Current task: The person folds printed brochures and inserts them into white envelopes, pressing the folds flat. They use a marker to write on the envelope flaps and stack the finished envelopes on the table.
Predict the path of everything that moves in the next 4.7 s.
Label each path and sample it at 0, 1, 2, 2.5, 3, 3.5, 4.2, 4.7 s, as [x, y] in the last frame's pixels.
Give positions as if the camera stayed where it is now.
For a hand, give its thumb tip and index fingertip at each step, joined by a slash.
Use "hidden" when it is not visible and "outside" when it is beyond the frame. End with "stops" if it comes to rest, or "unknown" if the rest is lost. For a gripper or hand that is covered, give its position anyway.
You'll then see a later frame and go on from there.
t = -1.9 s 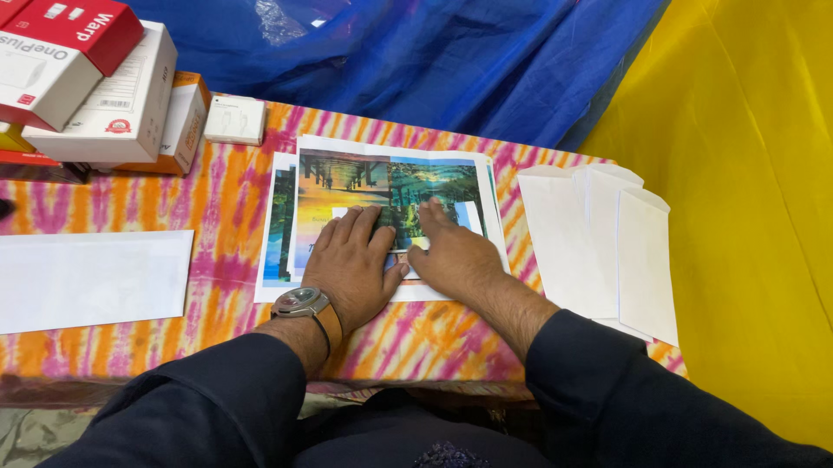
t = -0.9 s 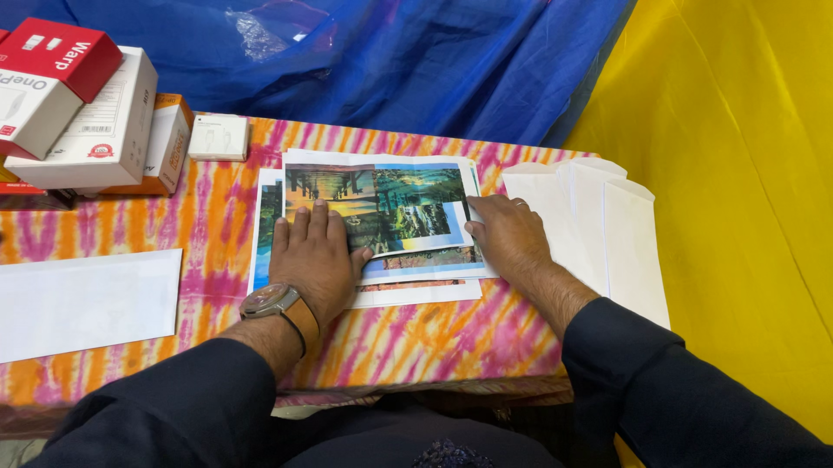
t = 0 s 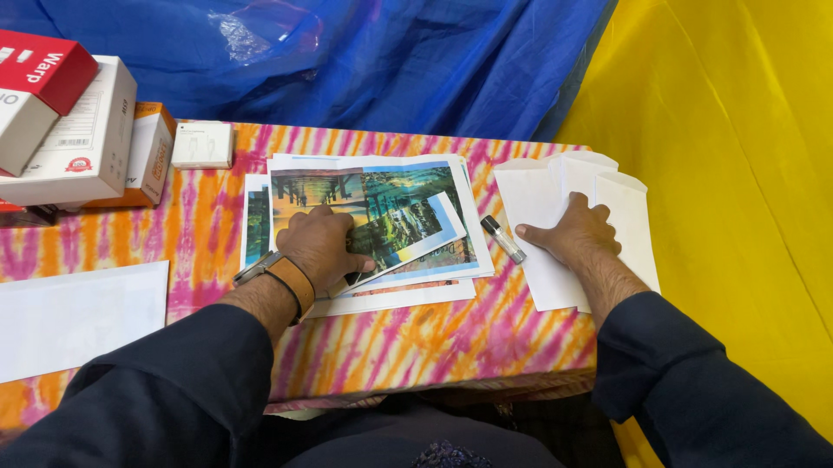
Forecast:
folded landscape brochure: [387, 242] [356, 156] [430, 201] [403, 228] [482, 150] [480, 125] [443, 165] [445, 165]
white envelope: [539, 234] [405, 248] [357, 297] [349, 321] [361, 297] [368, 298] [359, 305] [361, 305]
left hand: [371, 270]/[352, 237] [329, 199]/[348, 206] [358, 212]/[370, 224] [369, 202]/[360, 189] [365, 205]/[359, 207] [384, 205]/[376, 204] [389, 213]/[379, 208] [370, 195]/[368, 218]
right hand: [518, 234]/[576, 203] [440, 228]/[443, 215] [431, 226]/[423, 219] [409, 255]/[400, 241] [485, 170]/[473, 175] [456, 172]/[466, 161] [436, 198]/[436, 194] [438, 205]/[438, 198]

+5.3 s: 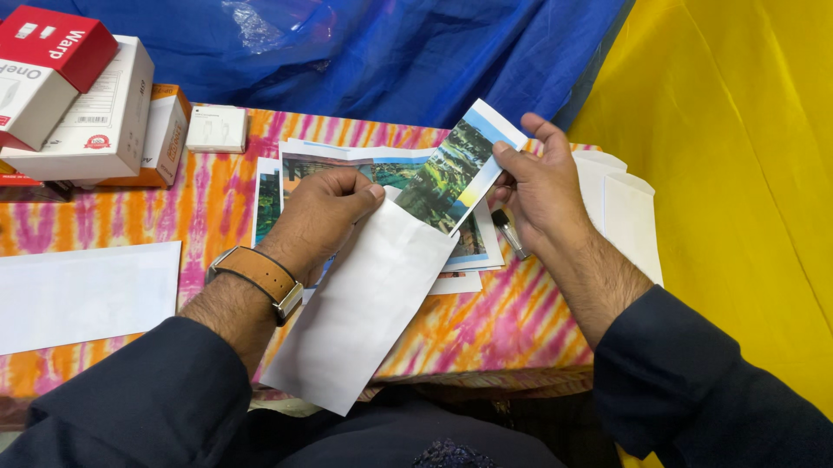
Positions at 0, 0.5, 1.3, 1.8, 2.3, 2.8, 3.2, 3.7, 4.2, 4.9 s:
folded landscape brochure: [442, 189] [418, 196] hidden hidden hidden hidden hidden hidden hidden hidden
white envelope: [362, 299] [362, 294] [361, 294] [386, 265] [386, 261] [489, 114] [416, 207] [403, 203] [429, 272] [367, 260]
left hand: [383, 191]/[374, 209] [376, 181]/[374, 199] [377, 183]/[377, 202] [376, 228]/[367, 223] [378, 221]/[374, 217] [359, 183]/[349, 191] [380, 229]/[382, 247] [321, 207]/[342, 199] [374, 207]/[379, 222] [359, 246]/[367, 215]
right hand: [499, 143]/[519, 121] [437, 198]/[442, 188] [416, 228]/[411, 212] [460, 209]/[470, 194] [456, 200]/[450, 205] [543, 113]/[558, 91] [385, 268]/[381, 256] [470, 230]/[483, 211] [435, 230]/[433, 222] [443, 236]/[463, 215]

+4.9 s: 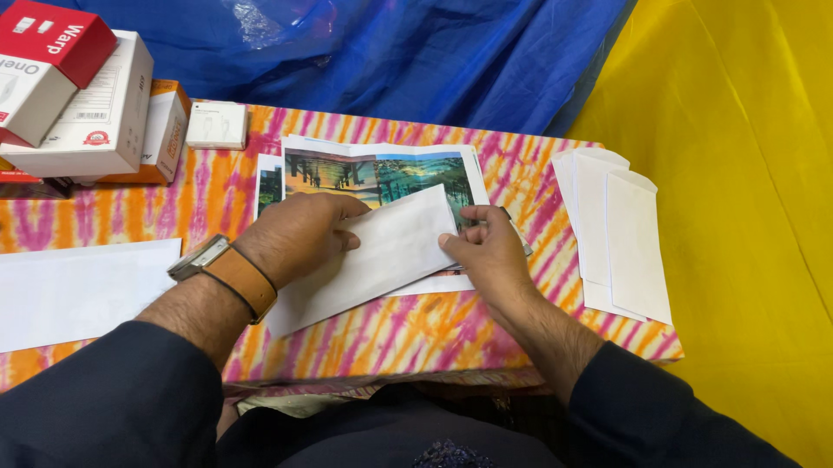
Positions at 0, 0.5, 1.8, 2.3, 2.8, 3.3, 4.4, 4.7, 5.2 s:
white envelope: [364, 257] [376, 245] [345, 248] [347, 249] [340, 249] stops
clear marker-like tube with black tip: [519, 237] hidden [432, 207] [427, 187] [445, 203] [426, 217] [442, 235] [445, 234] [424, 181]
left hand: [356, 244]/[365, 212] [413, 277]/[421, 236] [392, 268]/[415, 241] [393, 263]/[412, 232] [400, 262]/[407, 228] stops
right hand: [441, 234]/[461, 213] [466, 237]/[482, 212] [427, 222]/[440, 207] [425, 202]/[436, 194] [453, 209]/[462, 202] [427, 228]/[440, 209] [445, 245]/[451, 236] [447, 242]/[455, 236] [425, 185]/[435, 178]

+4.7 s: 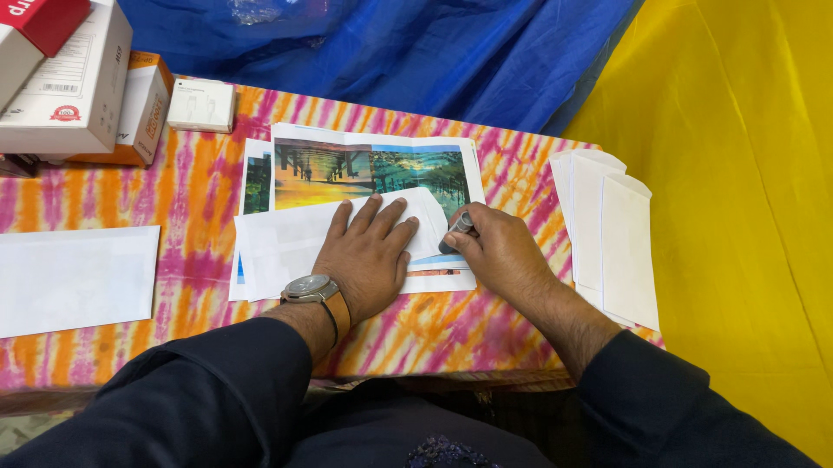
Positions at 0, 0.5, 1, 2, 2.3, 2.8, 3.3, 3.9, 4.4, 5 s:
clear marker-like tube with black tip: [456, 233] [435, 174] [432, 182] [457, 216] [440, 180] [467, 231] [445, 217] [432, 185] [454, 238] [433, 187]
right hand: [448, 237]/[457, 232] [427, 178]/[437, 171] [423, 188]/[431, 182] [448, 221]/[456, 212] [432, 183]/[443, 178] [458, 235]/[466, 232] [437, 221]/[445, 215] [424, 188]/[435, 183] [444, 242]/[454, 237] [424, 192]/[435, 183]

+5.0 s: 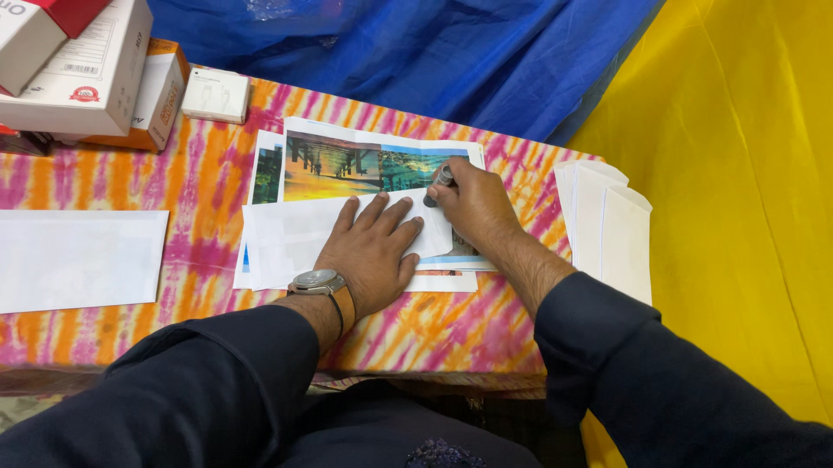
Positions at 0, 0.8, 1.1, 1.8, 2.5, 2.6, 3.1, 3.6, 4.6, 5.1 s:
clear marker-like tube with black tip: [440, 185] [444, 204] [457, 238] [434, 188] [433, 194] [438, 206] [455, 241] [434, 213] [456, 229] [465, 229]
right hand: [432, 189]/[442, 181] [436, 209]/[450, 207] [450, 249]/[460, 242] [429, 191]/[445, 188] [431, 197]/[444, 194] [436, 210]/[448, 206] [448, 250]/[460, 244] [428, 220]/[447, 216] [453, 237]/[466, 234] [454, 238]/[467, 238]

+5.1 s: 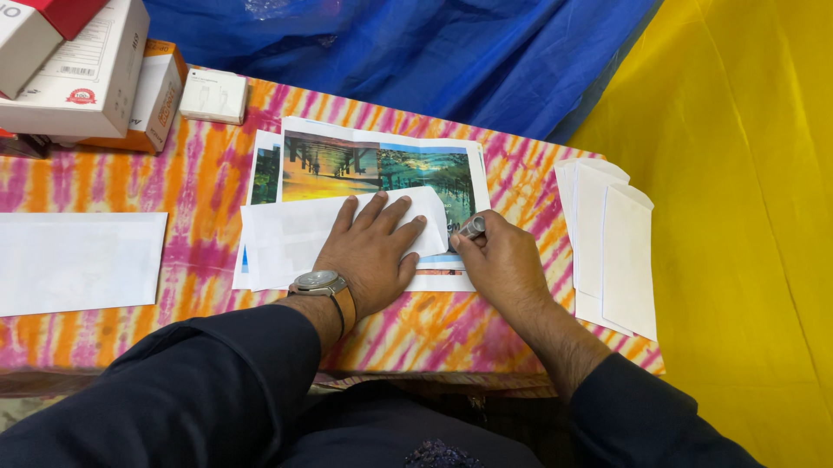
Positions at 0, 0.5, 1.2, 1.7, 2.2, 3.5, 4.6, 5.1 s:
white envelope: [341, 237] [342, 238] [343, 238] [341, 238] [364, 234] [348, 235] [351, 244] [345, 234]
clear marker-like tube with black tip: [469, 231] [523, 208] [478, 212] [494, 192] [494, 192] [494, 192] [502, 174] [534, 241]
left hand: [413, 256]/[419, 218] [412, 256]/[419, 219] [413, 258]/[420, 220] [413, 259]/[420, 218] [410, 256]/[415, 224] [433, 241]/[434, 197] [443, 259]/[457, 228] [447, 239]/[438, 182]
right hand: [455, 240]/[468, 240] [513, 211]/[532, 213] [466, 235]/[471, 219] [435, 226]/[448, 231] [457, 223]/[468, 232] [442, 279]/[448, 249] [503, 185]/[511, 166] [520, 248]/[542, 214]

